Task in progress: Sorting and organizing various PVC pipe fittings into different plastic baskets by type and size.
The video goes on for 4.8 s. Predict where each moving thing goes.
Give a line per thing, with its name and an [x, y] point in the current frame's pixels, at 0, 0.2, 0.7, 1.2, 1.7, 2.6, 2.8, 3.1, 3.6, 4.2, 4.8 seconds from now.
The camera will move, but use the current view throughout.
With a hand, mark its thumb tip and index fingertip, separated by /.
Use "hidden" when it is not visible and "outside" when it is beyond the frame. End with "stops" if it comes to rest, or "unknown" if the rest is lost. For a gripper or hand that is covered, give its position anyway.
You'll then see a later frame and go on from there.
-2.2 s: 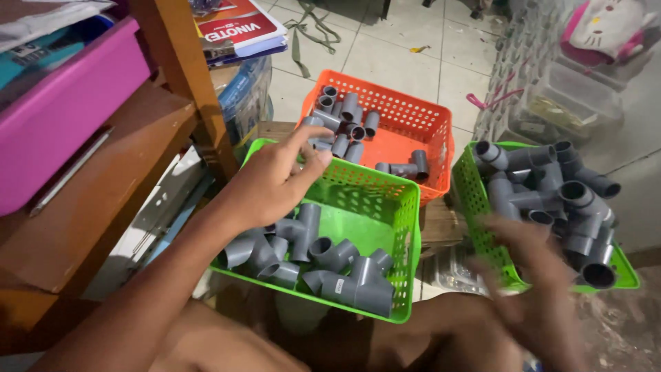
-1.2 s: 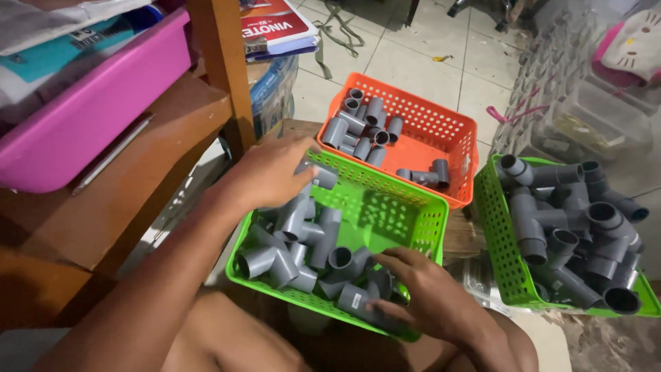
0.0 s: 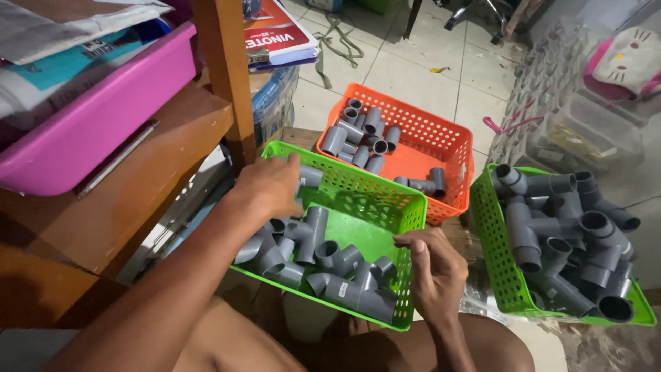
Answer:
large grey PVC tee: hidden hidden [299, 219] [300, 271] [312, 250] [312, 250] [312, 250] [312, 250] [330, 218] [336, 144] [331, 134]
left hand: [300, 215]/[291, 168] [296, 205]/[293, 164] [320, 179]/[318, 162] [326, 259]/[323, 214] [314, 211]/[305, 188] [326, 200]/[321, 178] [323, 194]/[322, 177] [317, 164]/[317, 157] [333, 155]/[336, 157] [346, 158]/[338, 145] [346, 146]/[334, 137]
right hand: [420, 239]/[396, 242] [432, 243]/[409, 245] [441, 234]/[422, 228] [373, 236]/[374, 215] [404, 249]/[429, 219] [420, 242]/[425, 224] [422, 242]/[433, 221] [372, 249]/[379, 216] [357, 228]/[356, 209] [388, 147]/[387, 132] [384, 147]/[391, 141]

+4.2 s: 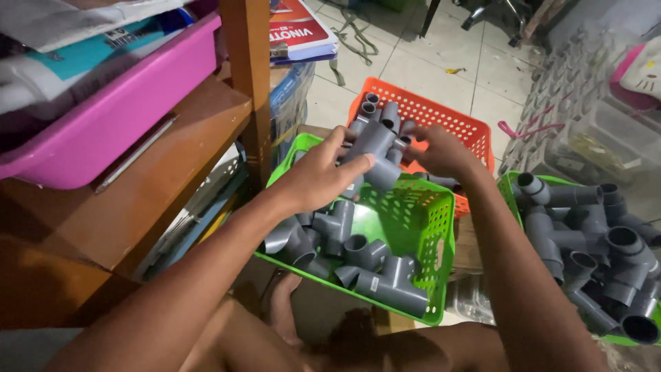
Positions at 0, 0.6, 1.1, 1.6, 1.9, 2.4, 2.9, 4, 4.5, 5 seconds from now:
large grey PVC tee: [372, 153] [364, 141] [406, 184] [421, 203] [434, 198] [429, 195] [420, 188] [414, 184] [427, 201] [430, 201]
grey PVC elbow: [447, 186] [447, 186] [447, 186] [447, 186] [447, 186] [447, 186] [450, 175] [570, 143] [571, 179] [556, 178]
small grey PVC fitting: [406, 134] [403, 135] [435, 159] [426, 187] [429, 179] hidden hidden hidden hidden hidden
left hand: [370, 163]/[360, 149] [370, 151]/[355, 139] [396, 189]/[396, 174] [402, 205]/[408, 179] [406, 195]/[417, 164] [401, 194]/[409, 164] [403, 190]/[407, 159] [395, 195]/[405, 159] [394, 204]/[412, 168] [397, 204]/[413, 169]
right hand: [407, 151]/[406, 135] [402, 150]/[409, 144] [447, 166]/[448, 136] [430, 190]/[418, 155] [442, 184]/[422, 148] [451, 165]/[462, 137] [431, 172]/[445, 160] [488, 159]/[494, 124] [470, 184]/[472, 152] [470, 186]/[471, 156]

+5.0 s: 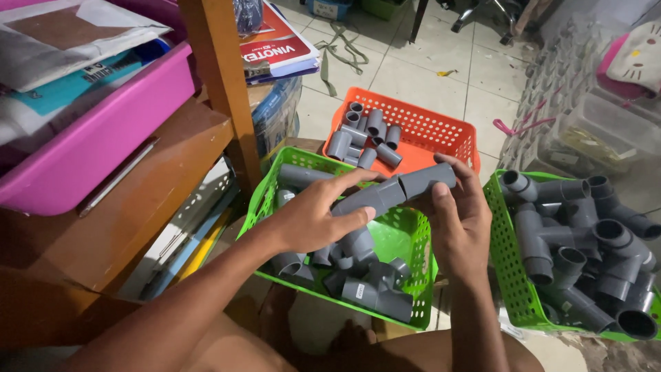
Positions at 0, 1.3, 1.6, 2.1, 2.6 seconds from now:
large grey PVC tee: [367, 207] [368, 195] [355, 170] [351, 163] [350, 167]
grey PVC elbow: [427, 181] [429, 207] [419, 205] [399, 209] [394, 210]
left hand: [368, 210]/[385, 175] [372, 198]/[381, 172] [354, 168]/[361, 149] [352, 164]/[352, 140] [367, 187]/[358, 145]
right hand: [444, 188]/[444, 159] [434, 202]/[429, 174] [423, 212]/[430, 179] [382, 223]/[393, 197] [374, 230]/[390, 199]

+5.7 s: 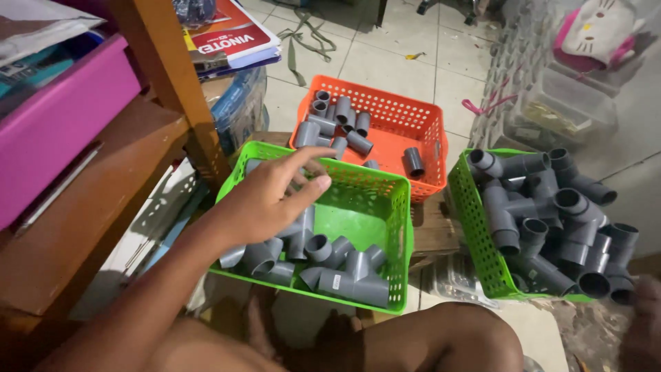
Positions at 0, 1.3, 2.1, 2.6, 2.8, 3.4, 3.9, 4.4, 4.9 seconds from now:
grey PVC tee with white label: [354, 282] [359, 205] [327, 186] [325, 183] [327, 184] [328, 187] [344, 231] [341, 237] [330, 200]
short grey PVC elbow: hidden hidden [338, 113] [341, 122] [344, 124] [375, 113] [362, 171] [351, 186] [320, 154]
left hand: [326, 183]/[339, 155] [335, 206]/[332, 166] [331, 206]/[327, 175] [331, 202]/[327, 173] [330, 203]/[328, 174] [332, 193]/[331, 176] [353, 217]/[359, 197] [350, 222]/[336, 197] [323, 171]/[327, 137]

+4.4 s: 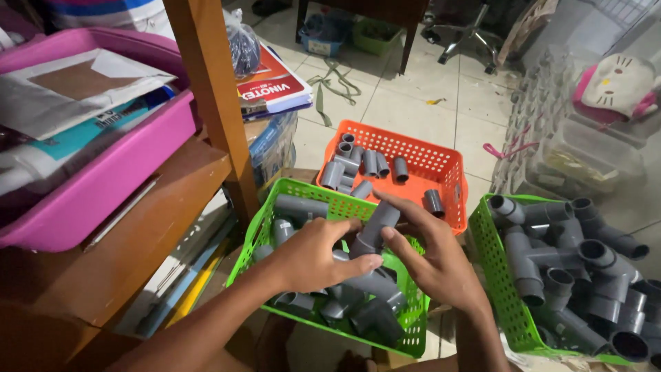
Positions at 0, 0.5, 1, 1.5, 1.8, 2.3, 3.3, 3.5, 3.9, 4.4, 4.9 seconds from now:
grey PVC tee with white label: [367, 273] [357, 236] [352, 220] [353, 216] [354, 221] [359, 208] [349, 210] [352, 215] [356, 215] [352, 204] [354, 203]
short grey PVC elbow: [379, 224] [351, 194] [338, 178] [331, 177] [334, 180] [327, 178] hidden hidden hidden hidden hidden
short grey PVC connector: hidden hidden [393, 190] [403, 188] [409, 207] [391, 185] [337, 174] [332, 173] [333, 174] [324, 167] [336, 163]
dark grey PVC coupling: [434, 203] [434, 203] [434, 203] [434, 203] [434, 203] [434, 203] [434, 203] hidden hidden hidden [396, 179]
left hand: [377, 258]/[362, 234] [353, 209]/[357, 178] [323, 175]/[344, 168] [349, 197]/[333, 169] [348, 204]/[334, 172] [350, 198]/[327, 172] [356, 212]/[337, 149] [350, 202]/[339, 159] [351, 206]/[334, 164] [345, 198]/[319, 157] [349, 203]/[338, 175]
right hand: [383, 233]/[372, 200] [400, 191]/[397, 166] [384, 205]/[387, 192] [417, 186]/[423, 166] [425, 212]/[432, 189] [367, 232]/[407, 175] [352, 242]/[358, 179] [410, 180]/[405, 161] [427, 203]/[429, 193] [414, 196]/[420, 190] [402, 168]/[408, 163]

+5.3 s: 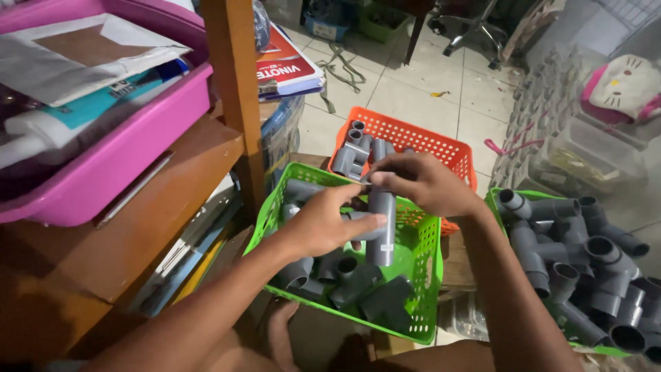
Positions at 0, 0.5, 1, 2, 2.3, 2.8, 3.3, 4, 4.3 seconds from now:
grey PVC tee with white label: [379, 227] [374, 251] [378, 216] [383, 246] [371, 236] stops
dark grey PVC coupling: [406, 170] [406, 170] [394, 186] [391, 224] [386, 251] stops
grey PVC tee with collared ends: [612, 260] [612, 260] [612, 260] [612, 260] [612, 260] [612, 260] [609, 258] [629, 243] [660, 238]
left hand: [375, 210]/[375, 192] [373, 224]/[373, 228] [369, 199]/[371, 184] [356, 166]/[362, 150] [357, 175]/[367, 158] [362, 186]/[371, 169] [364, 189]/[375, 174] stops
right hand: [374, 174]/[366, 171] [414, 148]/[397, 158] [393, 198]/[392, 160] [396, 238]/[399, 202] [529, 216]/[543, 194] [602, 241]/[599, 230] [600, 277]/[595, 247] [627, 260]/[617, 223] [639, 249]/[631, 203]

